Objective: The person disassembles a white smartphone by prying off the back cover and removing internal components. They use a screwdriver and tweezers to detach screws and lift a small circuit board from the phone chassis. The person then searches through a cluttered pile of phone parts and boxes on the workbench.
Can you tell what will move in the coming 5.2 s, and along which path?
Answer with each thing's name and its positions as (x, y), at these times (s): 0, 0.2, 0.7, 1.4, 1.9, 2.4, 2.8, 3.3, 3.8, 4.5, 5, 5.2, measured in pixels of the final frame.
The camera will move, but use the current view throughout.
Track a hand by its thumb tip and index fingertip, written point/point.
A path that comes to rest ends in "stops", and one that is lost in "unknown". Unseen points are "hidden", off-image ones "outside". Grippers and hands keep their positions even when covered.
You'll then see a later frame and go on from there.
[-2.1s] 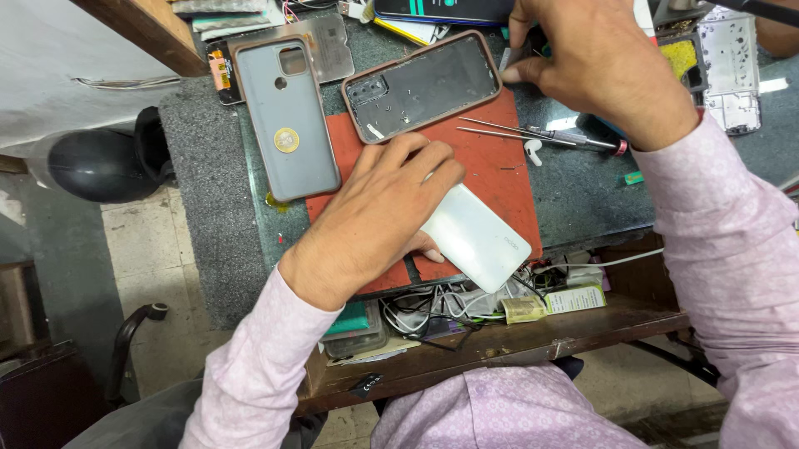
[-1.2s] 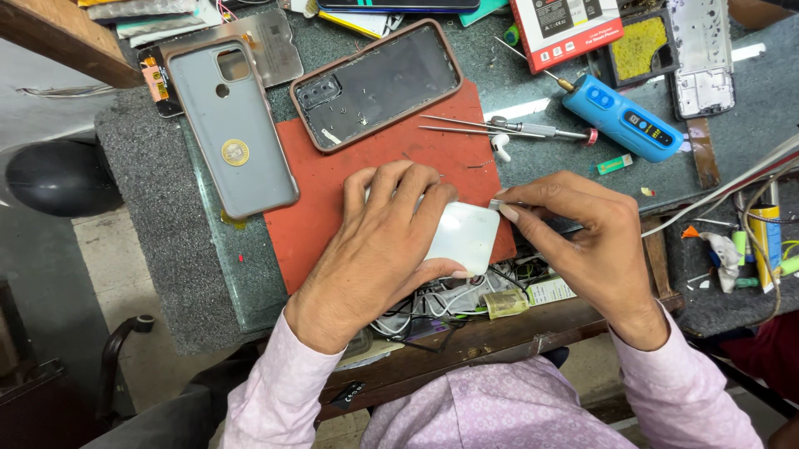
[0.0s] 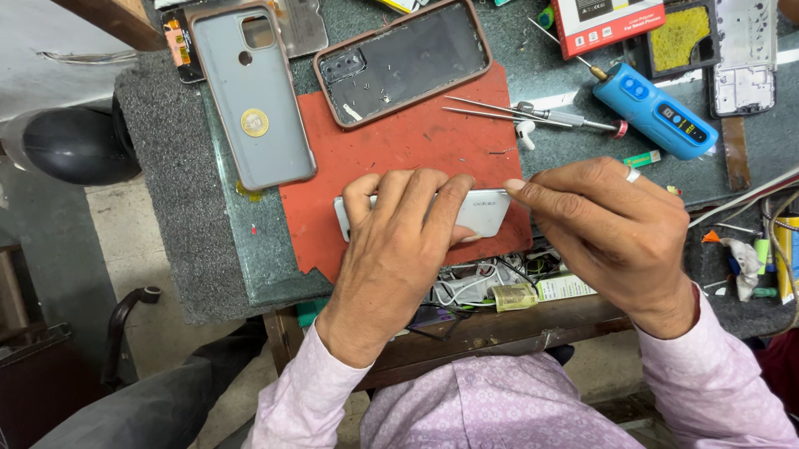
thin metal prying blade: (509, 188) (510, 189) (512, 191) (514, 194) (518, 209) (510, 211) (519, 207) (514, 209) (530, 208) (507, 169) (521, 166) (521, 166)
left hand: (474, 234)/(466, 178) (472, 234)/(467, 178) (473, 237)/(463, 180) (478, 233)/(471, 189) (470, 235)/(489, 206) (478, 230)/(505, 204) (475, 229)/(499, 188) (483, 232)/(504, 197) (482, 231)/(506, 203) (473, 223)/(494, 187) (496, 256)/(487, 182) (493, 254)/(488, 190)
right hand: (533, 204)/(517, 182) (530, 198)/(518, 180) (536, 211)/(507, 189) (529, 212)/(517, 188) (542, 217)/(525, 204) (549, 222)/(531, 210) (542, 213)/(533, 195) (539, 221)/(530, 212) (546, 215)/(550, 199) (519, 169)/(515, 153) (518, 229)/(500, 176) (526, 230)/(509, 176)

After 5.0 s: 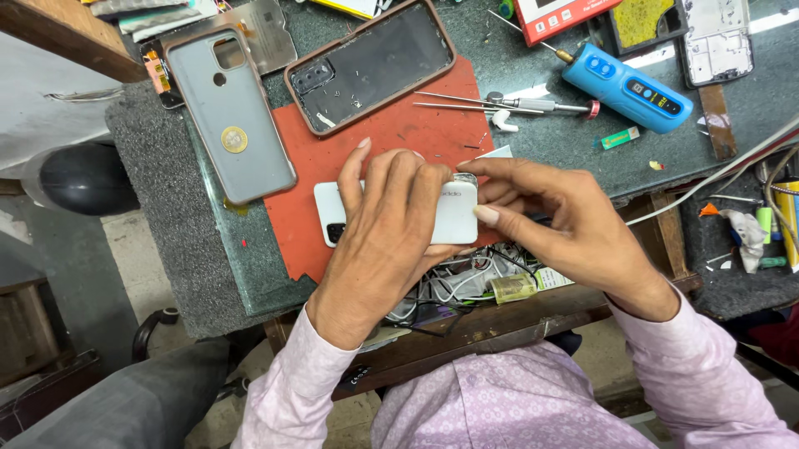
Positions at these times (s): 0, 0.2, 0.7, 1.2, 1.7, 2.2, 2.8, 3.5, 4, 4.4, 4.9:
white smartphone body: (397, 207) (400, 207) (423, 166) (391, 191) (367, 212) (369, 195) (383, 215) (385, 221) (399, 209) (397, 209) (389, 206)
white phone back cover with grey inside: (397, 215) (400, 215) (411, 194) (389, 223) (369, 271) (362, 263) (390, 234) (393, 237) (414, 226) (412, 227) (404, 224)
thin metal prying blade: (496, 155) (496, 155) (496, 155) (496, 155) (496, 155) (496, 155) (496, 155) (496, 155) (492, 154) (488, 152) (487, 184)
left hand: (470, 245)/(448, 172) (466, 243)/(449, 180) (490, 187)/(382, 144) (372, 220)/(359, 203) (376, 272)/(396, 227) (368, 258)/(380, 225) (373, 244)/(369, 227) (393, 252)/(410, 224) (387, 242)/(415, 219) (372, 256)/(407, 214) (364, 250)/(399, 216)
right hand: (487, 217)/(465, 166) (494, 216)/(474, 165) (470, 255)/(462, 154) (478, 195)/(421, 152) (416, 226)/(368, 166) (431, 233)/(397, 192) (497, 213)/(462, 190) (515, 228)/(449, 196) (538, 170)/(507, 158) (493, 172)/(498, 153) (526, 185)/(474, 170)

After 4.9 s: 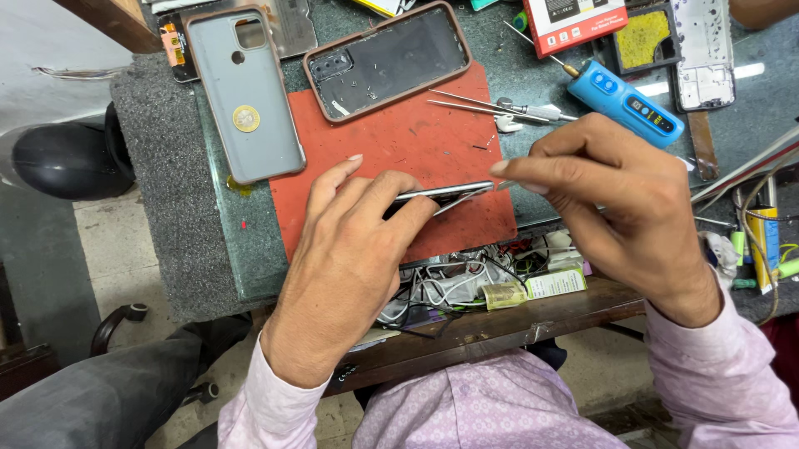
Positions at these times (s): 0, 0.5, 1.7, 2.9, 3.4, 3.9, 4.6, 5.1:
white smartphone body: (418, 193) (416, 193) (425, 192) (429, 188) (432, 187) (434, 187) (441, 155) (415, 203)
white phone back cover with grey inside: (432, 212) (430, 210) (440, 210) (445, 206) (448, 205) (452, 206) (455, 167) (415, 205)
thin metal prying blade: (504, 185) (489, 182) (498, 178) (513, 177) (512, 178) (515, 180) (532, 155) hidden
left hand: (389, 236)/(429, 203) (392, 237)/(428, 202) (391, 231)/(439, 201) (389, 231)/(445, 196) (390, 236)/(447, 196) (400, 230)/(455, 194) (434, 187)/(433, 175) (367, 191)/(417, 173)
right hand: (554, 180)/(510, 160) (535, 177)/(493, 167) (530, 182)/(508, 164) (528, 186)/(516, 166) (547, 184)/(520, 167) (530, 190)/(518, 170) (514, 161)/(515, 119) (453, 244)/(478, 126)

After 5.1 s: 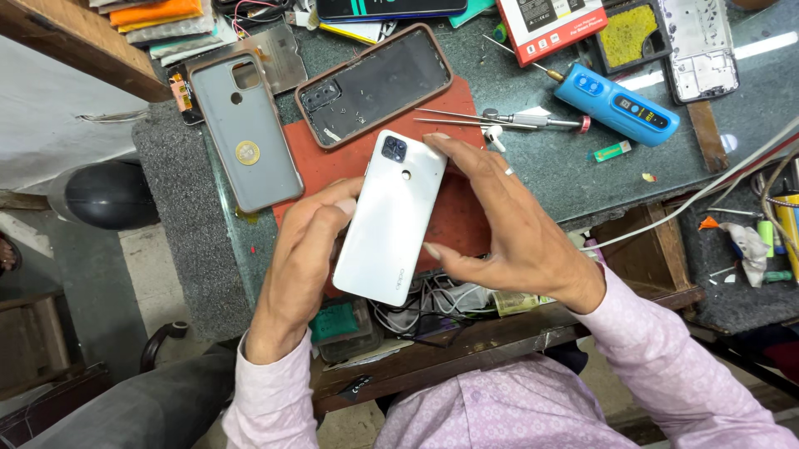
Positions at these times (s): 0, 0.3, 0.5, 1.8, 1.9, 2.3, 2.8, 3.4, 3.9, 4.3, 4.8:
white smartphone body: (390, 217) (394, 214) (404, 212) (416, 238) (416, 239) (418, 237) (417, 222) (410, 227) (411, 223) (417, 225) (423, 231)
white phone back cover with grey inside: (390, 218) (394, 216) (404, 214) (416, 239) (416, 240) (418, 239) (422, 214) (397, 176) (348, 201) (294, 207) (341, 206)
left hand: (341, 209)/(392, 187) (352, 206)/(386, 182) (369, 200)/(399, 193) (383, 206)/(414, 211) (383, 205)/(414, 210) (388, 202)/(416, 219) (442, 233)/(396, 142) (392, 184)/(401, 160) (354, 153)/(378, 160) (293, 161)/(321, 166) (355, 179)/(339, 130)
right hand: (433, 253)/(441, 140) (448, 228)/(446, 118) (442, 220)/(436, 116) (456, 174)/(448, 150) (459, 172)/(449, 152) (459, 159)/(455, 152) (453, 169)/(441, 157) (440, 176)/(433, 151) (445, 173)/(435, 147) (447, 171)/(437, 147) (461, 174)/(451, 147)

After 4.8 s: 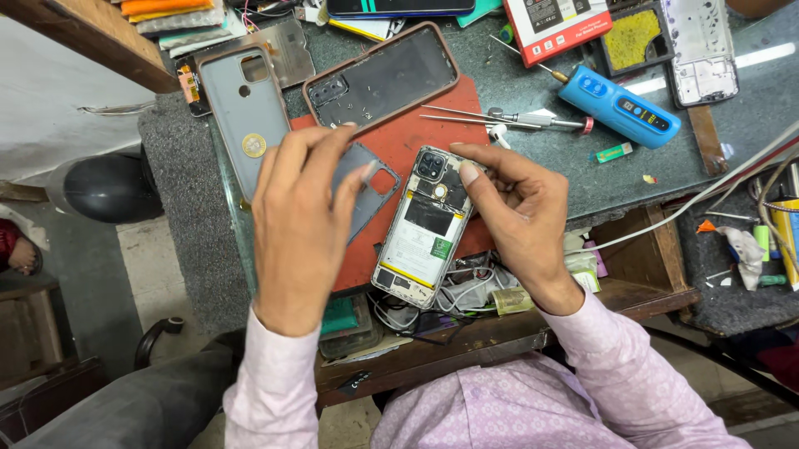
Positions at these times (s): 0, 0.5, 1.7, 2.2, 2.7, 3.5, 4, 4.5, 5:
white smartphone body: (427, 228) (428, 223) (409, 219) (409, 219) (397, 217) (403, 241) (404, 232) (414, 234) (415, 227)
white phone back cover with grey inside: (347, 202) (317, 221) (317, 221) (334, 219) (327, 215) (368, 181) (373, 169) stops
silver screwdriver with red cap: (539, 121) (539, 121) (550, 98) (514, 142) (449, 207) (450, 217) (540, 152) (540, 155) (627, 167)
white wireless earbud: (497, 133) (497, 133) (497, 133) (497, 133) (497, 133) (497, 133) (497, 136) (512, 136) (577, 145)
left hand: (361, 175)/(347, 126) (432, 188)/(409, 146) (351, 228)/(318, 175) (323, 258)/(278, 218) (278, 225)/(267, 211) (317, 195)/(289, 188) (370, 217)/(346, 203) (387, 228)/(364, 214) (314, 225)/(293, 204)
right hand: (466, 172)/(456, 145) (463, 175)/(456, 147) (564, 109)/(559, 90) (518, 151)/(503, 147) (431, 259)/(425, 167) (437, 264)/(423, 186) (508, 150)/(518, 134) (530, 148)/(520, 120) (586, 156)/(584, 145)

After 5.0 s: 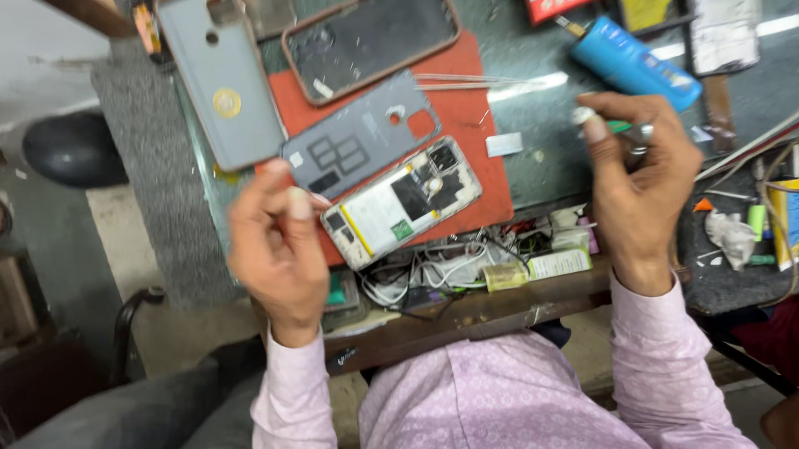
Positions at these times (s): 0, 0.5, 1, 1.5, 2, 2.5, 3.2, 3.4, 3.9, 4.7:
silver screwdriver with red cap: (639, 141) (690, 120) (771, 148) outside (764, 266) (721, 272) outside (764, 283) (708, 297) (594, 249)
white wireless earbud: (583, 118) (627, 102) (684, 132) (740, 171) (730, 192) (713, 196) (712, 157) (639, 222) (585, 226) hidden
white earbud charging case: hidden hidden hidden hidden (650, 280) (642, 245) (624, 247) (602, 225) (594, 226) (343, 314)
left hand: (301, 196)/(278, 173) (243, 306)/(270, 301) (524, 255)/(546, 230) (595, 218)/(582, 223) (637, 256)/(680, 261) (644, 257)/(656, 221) (609, 270)/(606, 230) (589, 251)/(590, 209) (587, 254)/(584, 191) (330, 327)/(345, 295)
right hand: (596, 128)/(594, 116) (638, 102)/(640, 101) (715, 136)/(707, 114) (765, 174)/(774, 159) (724, 205)/(736, 195) (717, 203)/(736, 193) (723, 164)/(747, 145) (655, 215)/(684, 197) (632, 243)/(640, 216) (591, 263)/(573, 223)

